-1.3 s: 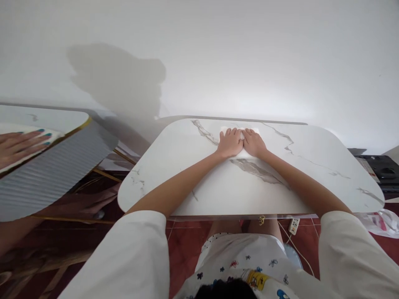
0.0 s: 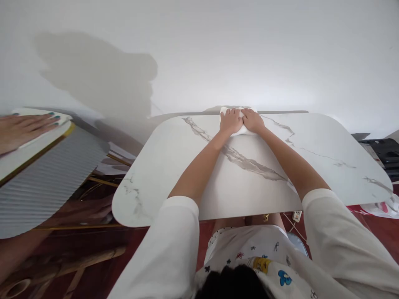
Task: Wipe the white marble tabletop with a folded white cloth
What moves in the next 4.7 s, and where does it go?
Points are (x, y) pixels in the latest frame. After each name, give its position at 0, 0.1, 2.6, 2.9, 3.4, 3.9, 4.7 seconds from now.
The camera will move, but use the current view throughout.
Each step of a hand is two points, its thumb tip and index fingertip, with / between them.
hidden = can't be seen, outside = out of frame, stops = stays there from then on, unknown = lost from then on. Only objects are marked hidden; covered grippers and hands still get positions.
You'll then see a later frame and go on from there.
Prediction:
folded white cloth: (240, 120) (244, 122) (250, 149) (248, 149) (245, 153) (246, 151) (244, 157)
left hand: (239, 117)/(241, 112) (243, 119)/(245, 113) (246, 145)/(247, 134) (243, 141)/(244, 133) (239, 141)/(242, 138) (242, 141)/(243, 132) (243, 155)/(247, 143)

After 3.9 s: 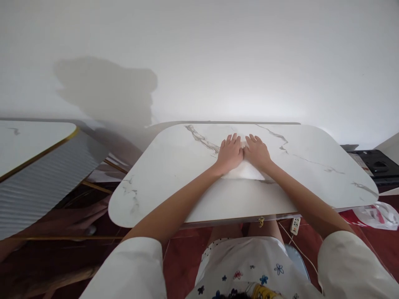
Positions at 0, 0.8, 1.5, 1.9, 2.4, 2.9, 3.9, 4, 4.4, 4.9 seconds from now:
folded white cloth: (243, 158) (241, 163) (238, 191) (254, 198) (258, 179) (247, 146) (254, 132) (255, 132) (256, 139) (256, 160)
left hand: (239, 148)/(240, 140) (240, 161)/(244, 150) (237, 189)/(238, 174) (253, 196)/(253, 178) (255, 178)/(256, 164) (246, 144)/(247, 137) (255, 129)/(255, 124) (255, 130)/(256, 124) (256, 138)/(256, 131) (256, 159)/(255, 148)
right hand: (246, 147)/(245, 143) (246, 158)/(243, 150) (245, 188)/(238, 175) (262, 194)/(254, 179) (262, 176)/(257, 164) (251, 143)/(248, 136) (259, 129)/(255, 124) (259, 130)/(256, 124) (261, 137)/(257, 131) (261, 158)/(257, 148)

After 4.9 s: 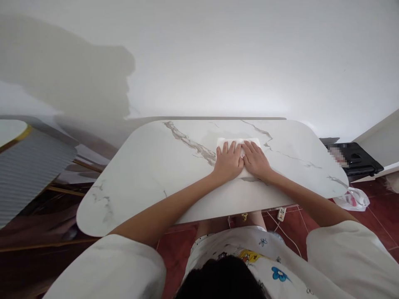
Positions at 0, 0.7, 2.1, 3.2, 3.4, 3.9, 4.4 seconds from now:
folded white cloth: (241, 158) (238, 184) (253, 155) (243, 127) (244, 126) (251, 125) (256, 134)
left hand: (240, 157)/(240, 145) (238, 185)/(238, 170) (253, 154)/(253, 144) (245, 125)/(245, 121) (247, 124)/(246, 120) (254, 123)/(254, 120) (259, 133)/(258, 127)
right hand: (245, 155)/(241, 145) (246, 183)/(240, 169) (258, 153)/(252, 143) (249, 124)/(243, 119) (250, 124)/(245, 118) (258, 123)/(254, 118) (262, 131)/(257, 125)

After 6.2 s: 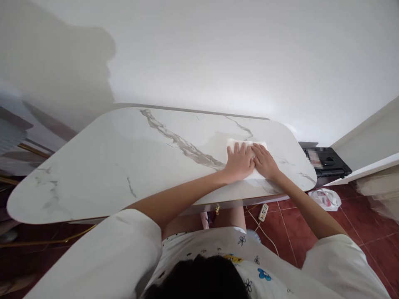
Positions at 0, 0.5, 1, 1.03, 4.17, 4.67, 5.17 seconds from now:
folded white cloth: (249, 159) (243, 135) (240, 126) (240, 126) (251, 139) (251, 141) (253, 143)
left hand: (251, 158)/(250, 147) (246, 132)/(245, 127) (244, 124)/(242, 121) (244, 124)/(242, 120) unknown
right hand: (254, 157)/(249, 146) (249, 132)/(244, 126) (246, 126)/(242, 119) (246, 125)/(242, 119) (258, 139)/(254, 131) stops

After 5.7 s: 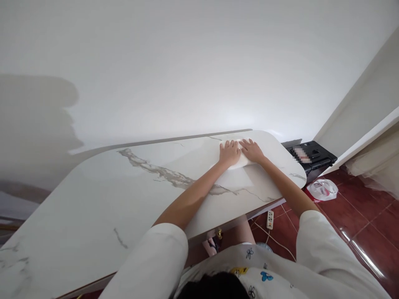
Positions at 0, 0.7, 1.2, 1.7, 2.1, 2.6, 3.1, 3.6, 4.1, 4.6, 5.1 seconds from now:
folded white cloth: (239, 154) (242, 178) (257, 185) (253, 169) (242, 149) (236, 142) (240, 138) (241, 140) (250, 153) (259, 172) (266, 180)
left hand: (238, 148)/(237, 142) (246, 178)/(243, 166) (263, 186)/(258, 171) (258, 166)/(254, 156) (243, 143)/(241, 137) (238, 136)/(235, 130) (244, 134)/(240, 129) (245, 137)/(242, 132) (253, 150)/(250, 143) (264, 169)/(259, 158) (272, 177)/(265, 165)
right hand: (242, 148)/(238, 142) (247, 174)/(242, 163) (261, 180)/(253, 168) (259, 163)/(251, 155) (245, 143)/(241, 138) (240, 136)/(236, 131) (244, 134)/(240, 130) (246, 137)/(242, 132) (253, 149)/(249, 142) (264, 167)/(258, 157) (271, 174)/(263, 164)

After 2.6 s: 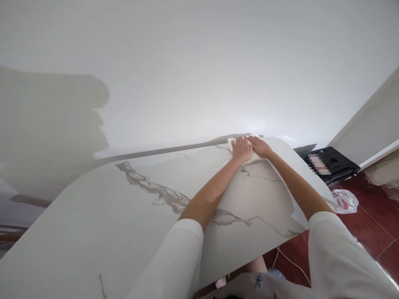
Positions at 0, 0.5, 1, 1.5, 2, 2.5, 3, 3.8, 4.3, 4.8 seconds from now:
folded white cloth: (246, 149) (251, 146) (252, 148) (262, 164) (274, 189) (284, 201) (290, 197) (269, 161) (262, 150) (261, 146)
left hand: (249, 144)/(245, 137) (255, 141)/(250, 135) (257, 145)/(253, 138) (267, 162)/(262, 152) (281, 187)/(274, 172) (292, 199)/(282, 181) (300, 193)/(289, 176) (275, 156)/(268, 148) (267, 145)/(260, 138) (267, 142)/(261, 135)
right hand: (251, 143)/(245, 138) (255, 141)/(250, 136) (257, 145)/(252, 138) (266, 160)/(260, 151) (280, 183)/(273, 170) (290, 194)/(280, 179) (297, 188)/(287, 175) (274, 154)/(266, 147) (267, 144)/(260, 139) (266, 141)/(260, 136)

